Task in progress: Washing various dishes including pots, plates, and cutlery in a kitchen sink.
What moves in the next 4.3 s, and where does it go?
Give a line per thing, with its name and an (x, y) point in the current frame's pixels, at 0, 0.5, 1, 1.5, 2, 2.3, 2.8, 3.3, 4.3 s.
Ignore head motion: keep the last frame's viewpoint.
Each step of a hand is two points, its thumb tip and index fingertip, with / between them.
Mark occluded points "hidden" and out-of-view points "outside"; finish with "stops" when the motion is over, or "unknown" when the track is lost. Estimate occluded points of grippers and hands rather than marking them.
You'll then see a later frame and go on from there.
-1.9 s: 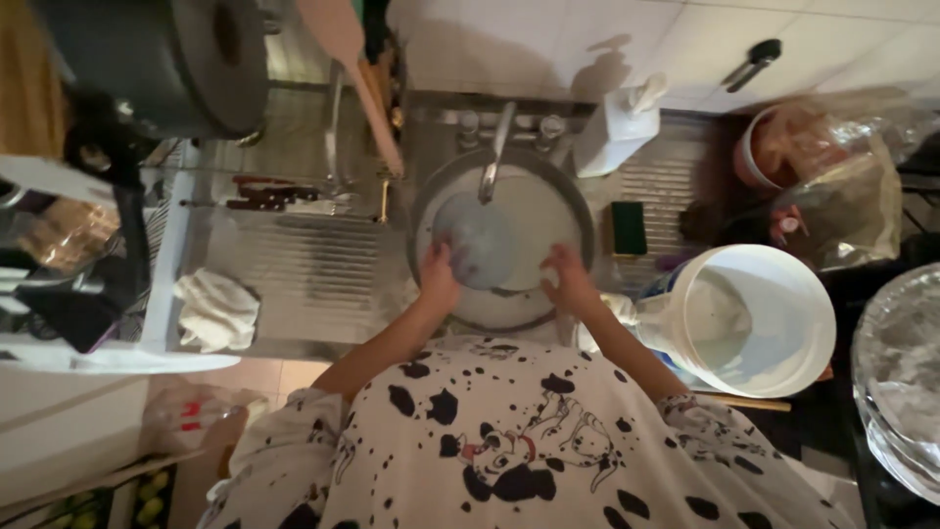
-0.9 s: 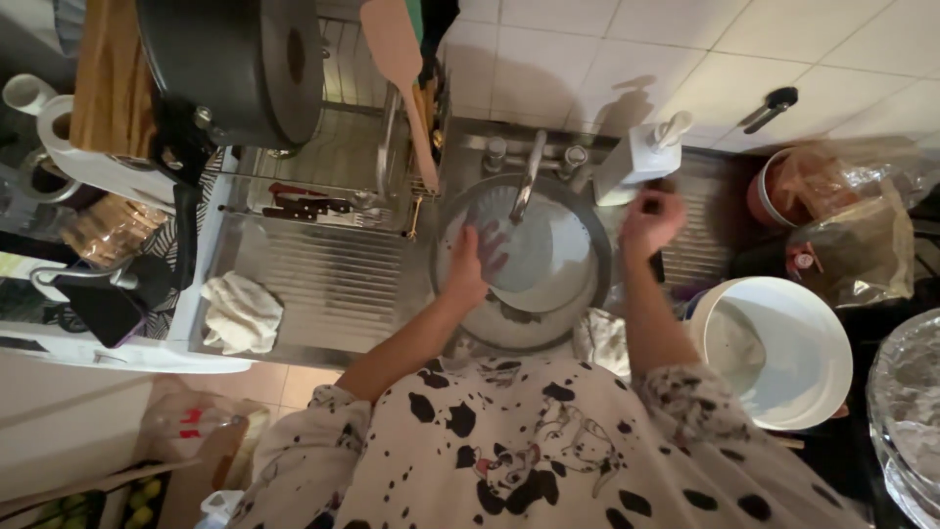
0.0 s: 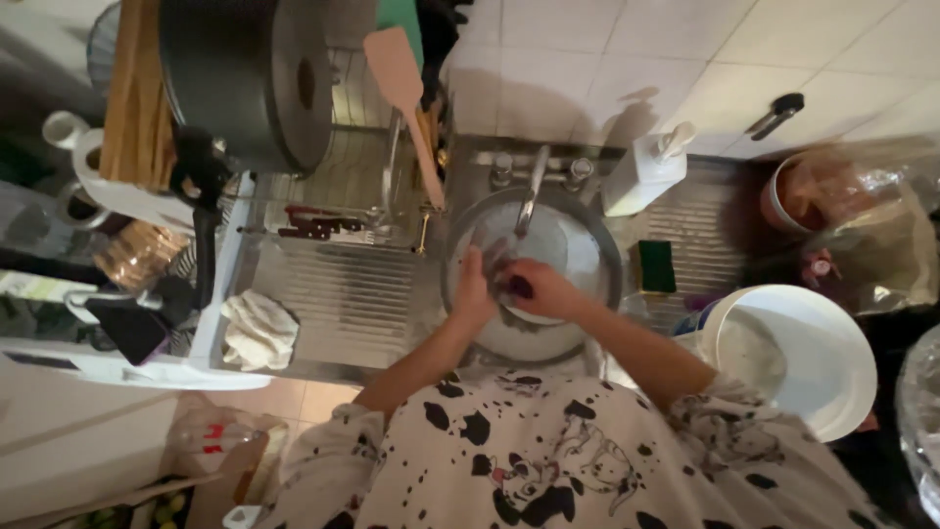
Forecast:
blue glass plate: (517, 250) (524, 252) (517, 253) (528, 248) (521, 256) (522, 261) (521, 255) (535, 258) (530, 252)
dark scouring pad: (517, 285) (506, 262) (510, 272) (604, 261) (692, 250) stops
left hand: (484, 255)/(485, 232) (490, 264)/(491, 245) (506, 271)/(484, 233) (478, 237)/(493, 230) (486, 239)/(493, 236) (479, 253)/(493, 261) (473, 256)/(496, 264) (490, 244)/(499, 239) (489, 239)/(509, 239)
right hand: (509, 292)/(502, 270) (507, 279)/(497, 243) (510, 286)/(507, 257) (639, 241)/(658, 233) (548, 264)/(545, 259) (565, 259)/(562, 245) (585, 230)/(560, 240) (580, 253)/(587, 228) (570, 266)/(578, 235)

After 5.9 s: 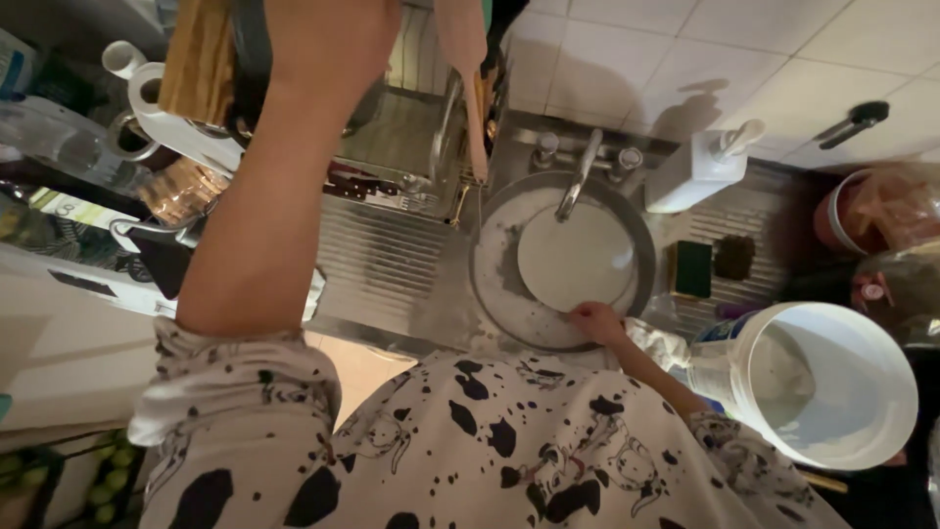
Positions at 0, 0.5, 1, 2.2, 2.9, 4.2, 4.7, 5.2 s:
white plate: (574, 257) (574, 257) (574, 257) (568, 257) (577, 257) (569, 278) (567, 251) (565, 240)
dark scouring pad: (733, 256) (733, 256) (733, 256) (696, 235) (537, 266) (547, 228) (608, 243) (548, 291)
right hand: (566, 313)/(570, 314) (565, 312)/(571, 314) (573, 305)/(572, 308) (687, 218)/(692, 208) (553, 257)/(563, 243) (555, 228)/(562, 218) (613, 253)/(616, 231) (542, 298)/(538, 275)

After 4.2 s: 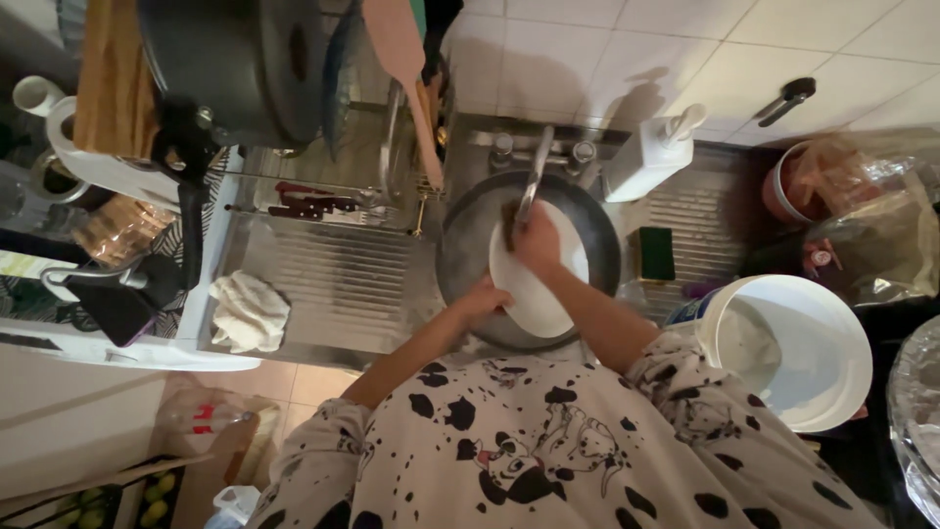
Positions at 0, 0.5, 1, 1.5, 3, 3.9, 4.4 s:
white plate: (539, 269) (530, 244) (528, 233) (546, 248) (541, 240) (568, 255) (533, 249)
dark scouring pad: (511, 223) (574, 230) (517, 284) (517, 255) (725, 211) stops
left hand: (514, 299)/(513, 281) (513, 286)/(515, 260) (501, 282)/(496, 242) (512, 290)/(521, 265) (490, 231)/(477, 217) (497, 238)/(518, 240) (504, 206)/(497, 203)
right hand: (520, 222)/(526, 212) (581, 239)/(581, 218) (516, 292)/(508, 271) (521, 261)/(506, 240) (611, 229)/(588, 232) (653, 231)/(631, 240) (604, 243)/(583, 241)

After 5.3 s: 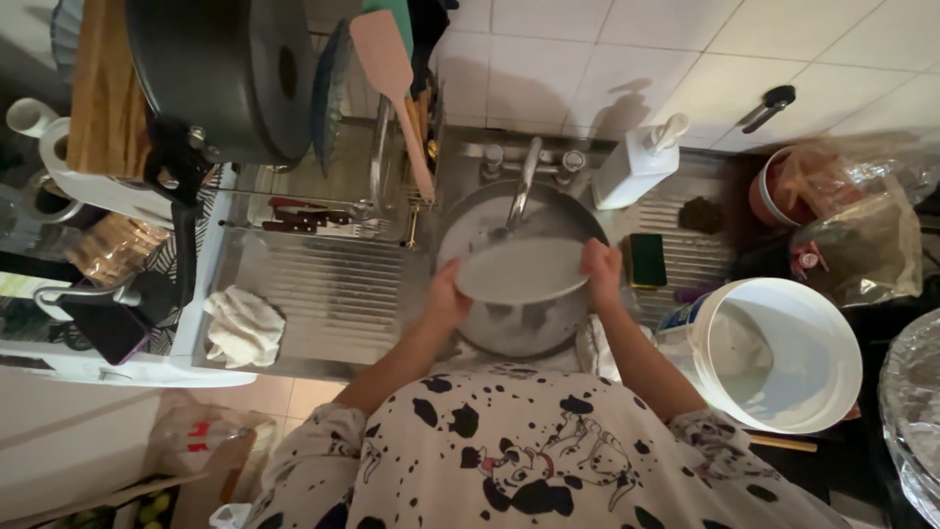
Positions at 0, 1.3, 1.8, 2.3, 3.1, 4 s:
white plate: (523, 270) (470, 222) (437, 97) (293, 30) (304, 48) (363, 120)
left hand: (461, 257)/(470, 255) (433, 246)/(435, 212) (385, 198)/(398, 156) (291, 204)/(288, 164) (329, 144)/(291, 74) (349, 117)/(329, 90)
right hand: (587, 249)/(590, 268) (492, 136)/(481, 133) (442, 151)/(439, 149) (478, 154)/(501, 158) (529, 284)/(530, 259) (586, 338)/(596, 338)

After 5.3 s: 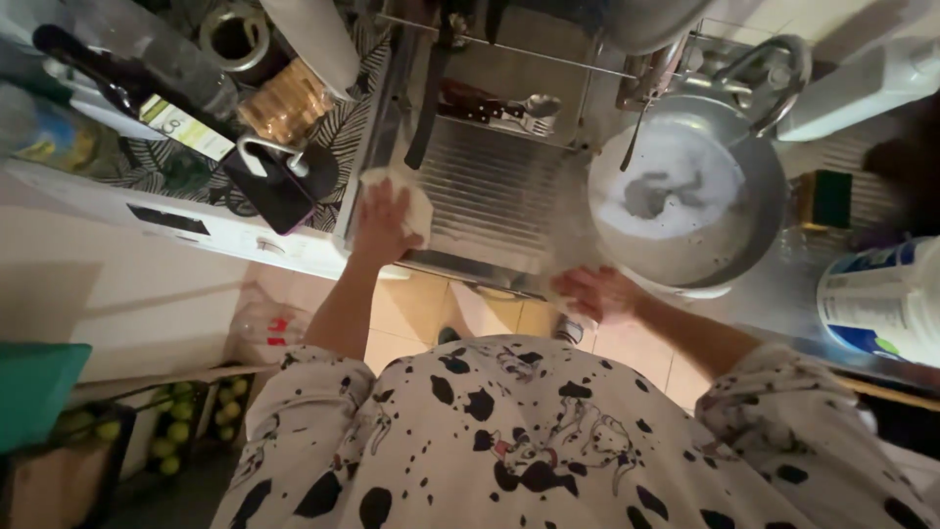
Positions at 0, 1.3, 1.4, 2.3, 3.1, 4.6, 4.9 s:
cream dish cloth: (397, 209) (398, 221) (386, 213) (424, 195) (524, 260) (511, 245) (511, 247)
white and grey rag: (576, 291) (467, 236) (422, 216) (522, 176) (711, 310) hidden hidden
left hand: (430, 239)/(410, 186) (406, 243)/(388, 206) (400, 247)/(382, 202) (452, 228)/(431, 227) (535, 289)/(538, 271) (500, 262)/(520, 229) (501, 258)/(521, 227)
right hand: (568, 308)/(553, 285) (488, 278)/(464, 264) (432, 256)/(417, 237) (521, 215)/(525, 187) (676, 311)/(663, 284) (624, 219)/(626, 217) (624, 212)/(626, 211)

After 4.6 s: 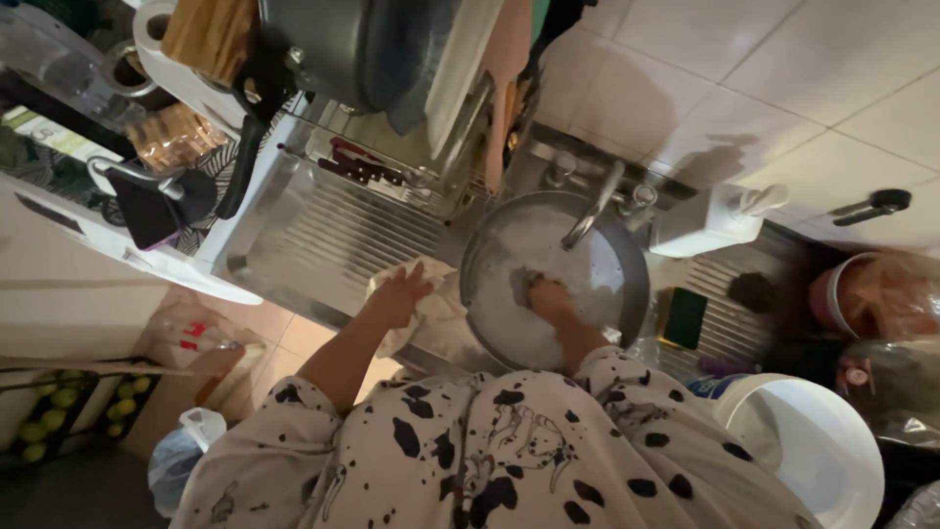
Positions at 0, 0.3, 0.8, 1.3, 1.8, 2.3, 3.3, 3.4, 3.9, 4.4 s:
cream dish cloth: (411, 301) (413, 304) (414, 304) (409, 300) (391, 289) (384, 285) (390, 295) stops
left hand: (405, 315)/(431, 287) (407, 311)/(432, 284) (411, 314)/(429, 287) (405, 304)/(413, 284) (387, 278)/(389, 251) (383, 283)/(385, 251) (387, 284)/(387, 258) (388, 284)/(388, 256) (382, 286)/(387, 254) (382, 283)/(387, 262)
right hand: (537, 296)/(540, 293) (538, 288)/(540, 287) (535, 289)/(532, 287) (520, 302)/(525, 300) (470, 262)/(458, 258) (539, 281)/(539, 277) (539, 313)/(547, 294) (537, 313)/(541, 293) (539, 293)/(548, 292) (534, 313)/(540, 301)

